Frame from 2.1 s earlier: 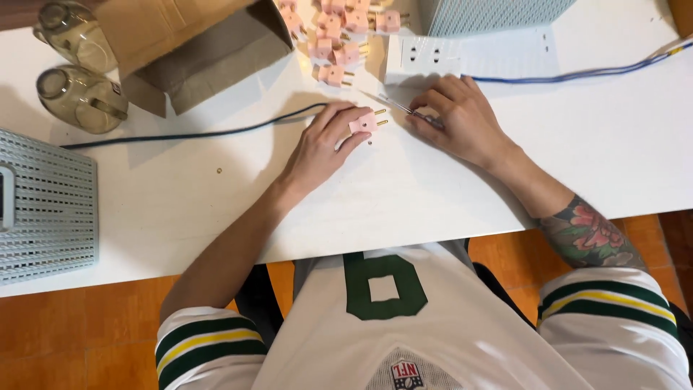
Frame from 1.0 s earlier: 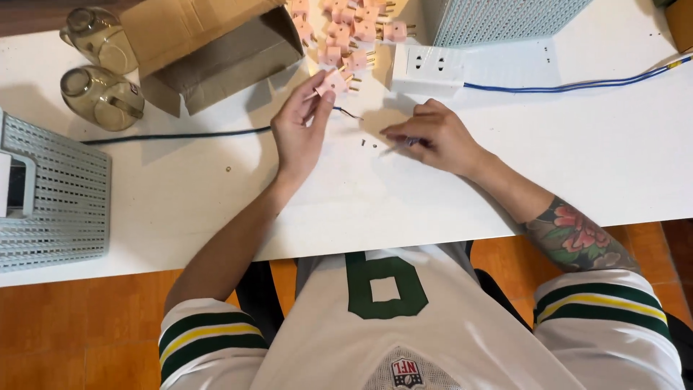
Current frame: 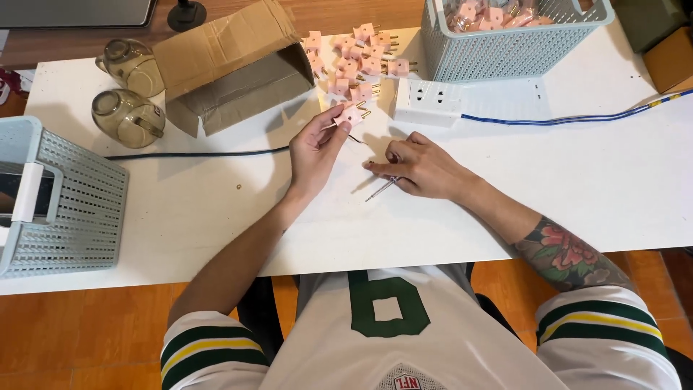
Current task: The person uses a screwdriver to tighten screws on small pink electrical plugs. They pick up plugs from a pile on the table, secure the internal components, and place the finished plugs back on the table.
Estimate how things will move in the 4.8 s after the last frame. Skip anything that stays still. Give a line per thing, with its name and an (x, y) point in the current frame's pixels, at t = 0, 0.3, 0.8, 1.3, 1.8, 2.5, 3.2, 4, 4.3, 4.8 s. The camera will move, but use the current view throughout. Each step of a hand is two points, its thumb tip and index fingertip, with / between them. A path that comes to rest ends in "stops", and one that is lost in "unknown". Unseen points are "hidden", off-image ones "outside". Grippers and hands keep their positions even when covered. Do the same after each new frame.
pink plug body with brass pins: (351, 116) (356, 122) (381, 149) (383, 153) (384, 153) (389, 143) (390, 146) stops
small clear-handled screwdriver: (390, 183) (403, 164) (404, 164) (407, 166) (408, 168) (407, 158) (409, 162) stops
left hand: (347, 126)/(340, 105) (353, 131)/(346, 109) (376, 160)/(374, 130) (378, 160)/(380, 135) (378, 161)/(380, 136) (458, 303)/(506, 327) outside/(525, 383) (494, 389)/(514, 371) (501, 345)/(511, 360) (486, 371)/(507, 352)
right hand: (379, 176)/(372, 169) (389, 157)/(385, 148) (386, 168)/(388, 137) (386, 168)/(389, 142) (387, 170)/(391, 144) (401, 161)/(397, 134) (397, 165)/(396, 138) stops

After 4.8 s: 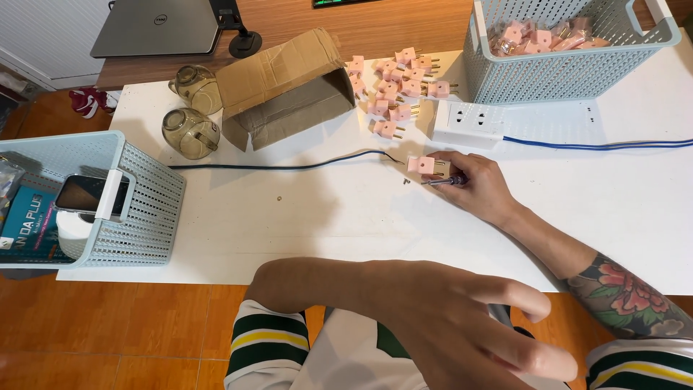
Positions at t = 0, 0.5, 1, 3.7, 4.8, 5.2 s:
pink plug body with brass pins: (424, 166) (421, 166) (418, 164) (419, 155) (410, 169) (410, 170)
small clear-handled screwdriver: (444, 182) (440, 181) (436, 180) (435, 170) (433, 183) (433, 185)
left hand: outside/(535, 381) (462, 383)/outside (384, 387)/outside unknown
right hand: (432, 183)/(434, 156) (427, 185)/(428, 158) (424, 184)/(426, 157) (423, 170)/(428, 146) (414, 185)/(417, 159) (415, 185)/(416, 160)

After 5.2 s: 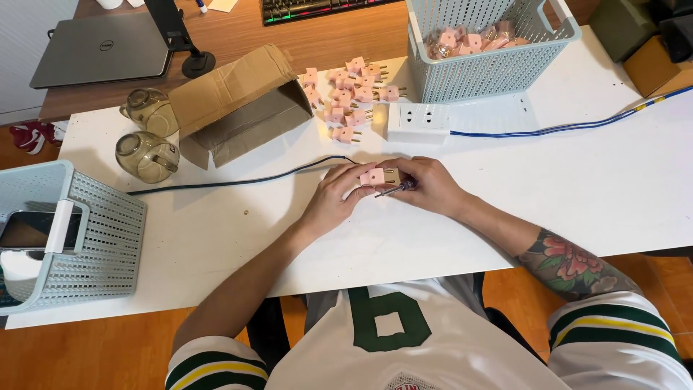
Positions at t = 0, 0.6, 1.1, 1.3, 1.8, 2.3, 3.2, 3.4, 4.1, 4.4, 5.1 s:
pink plug body with brass pins: (375, 177) (369, 169) (363, 167) (366, 169) (370, 171) (372, 176) (366, 169) (365, 168) (371, 176) (372, 176) (376, 157)
small clear-handled screwdriver: (397, 188) (402, 180) (406, 157) (400, 150) (399, 153) (399, 151) (405, 138) (402, 138) (384, 171) (386, 174) (402, 154)
left hand: (372, 189)/(374, 165) (369, 182)/(368, 158) (365, 179)/(362, 154) (367, 180)/(364, 156) (369, 184)/(369, 160) (370, 187)/(372, 165) (365, 181)/(364, 158) (365, 180)/(364, 158) (370, 188)/(369, 164) (372, 189)/(371, 163) (372, 182)/(367, 158)
right hand: (380, 190)/(379, 166) (386, 185)/(383, 158) (404, 165)/(399, 151) (394, 156)/(387, 146) (394, 158)/(386, 147) (394, 157)/(387, 147) (405, 146)/(409, 138) (402, 145)/(401, 133) (378, 187)/(377, 165) (375, 189)/(374, 165) (384, 157)/(382, 161)

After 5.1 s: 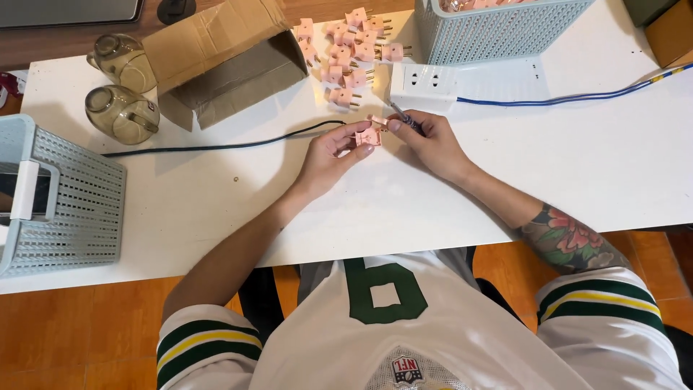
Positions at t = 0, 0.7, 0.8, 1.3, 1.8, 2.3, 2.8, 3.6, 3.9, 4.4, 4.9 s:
pink plug body with brass pins: (378, 121) (386, 125) (387, 125) (381, 144) (333, 116) (337, 116) (330, 114) (336, 118) (338, 117) (340, 120) (334, 115)
small clear-handled screwdriver: (407, 119) (403, 106) (405, 106) (394, 117) (394, 136) (397, 134) (396, 112) (400, 115) (401, 115) (401, 117) (395, 114)
left hand: (372, 149)/(368, 122) (377, 136)/(369, 105) (377, 139)/(370, 100) (385, 154)/(386, 124) (345, 128)/(335, 97) (350, 127)/(340, 99) (345, 122)/(334, 96) (351, 128)/(341, 102) (353, 128)/(343, 103) (354, 131)/(345, 105) (347, 126)/(339, 99)
right hand: (387, 121)/(384, 126) (398, 114)/(401, 136) (397, 114)/(401, 136) (388, 125)/(393, 148) (393, 139)/(387, 126) (399, 138)/(396, 126) (412, 124)/(410, 113) (405, 127)/(407, 112) (405, 128)/(406, 113) (403, 129)/(403, 112) (383, 143)/(382, 132)

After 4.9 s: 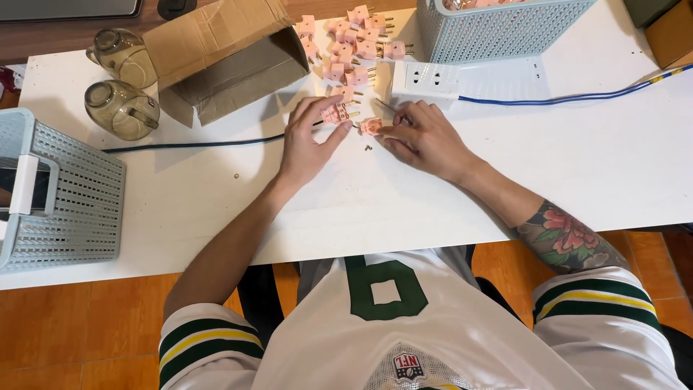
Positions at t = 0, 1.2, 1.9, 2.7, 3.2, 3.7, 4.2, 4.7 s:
pink plug body with brass pins: (337, 113) (366, 149) (368, 157) stops
pink plug cover: (371, 127) (382, 116) stops
left hand: (349, 124)/(341, 97) (373, 164)/(375, 141) (373, 171)/(377, 144) outside (450, 255)/(457, 236) (390, 167)/(391, 154) (352, 136)/(358, 116) (379, 170)/(372, 144)
right hand: (385, 141)/(383, 131) (392, 133)/(392, 126) (391, 137)/(392, 129) (393, 140)/(385, 130) (401, 129)/(387, 127) (384, 157)/(394, 159) (402, 111)/(410, 130) (416, 130)/(430, 124)

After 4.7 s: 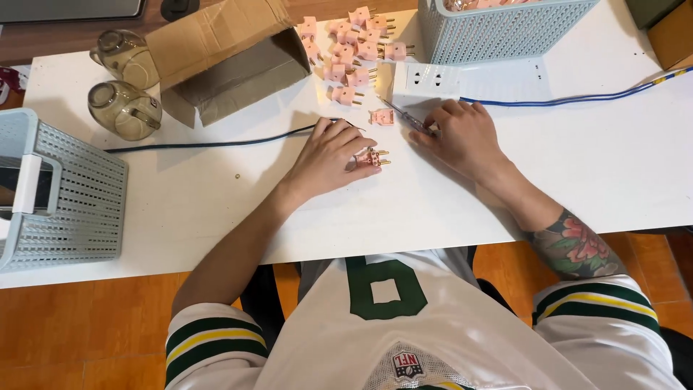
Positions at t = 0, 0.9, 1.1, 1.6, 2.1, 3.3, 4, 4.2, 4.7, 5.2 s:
small clear-handled screwdriver: (409, 119) (402, 101) (402, 102) (402, 100) (434, 78) (396, 139) stops
left hand: (379, 171)/(373, 146) (365, 159)/(371, 153) (367, 159)/(370, 152) (367, 152)/(366, 139) (357, 131)/(356, 121) (382, 172)/(374, 158) stops
right hand: (416, 131)/(431, 126) (414, 117)/(425, 116) (414, 118)/(423, 113) (415, 116)/(424, 111) (444, 67)/(443, 58) (396, 137)/(392, 122) (387, 145)/(389, 123) (387, 142)/(385, 122) (389, 142)/(385, 120) (393, 140)/(388, 112)

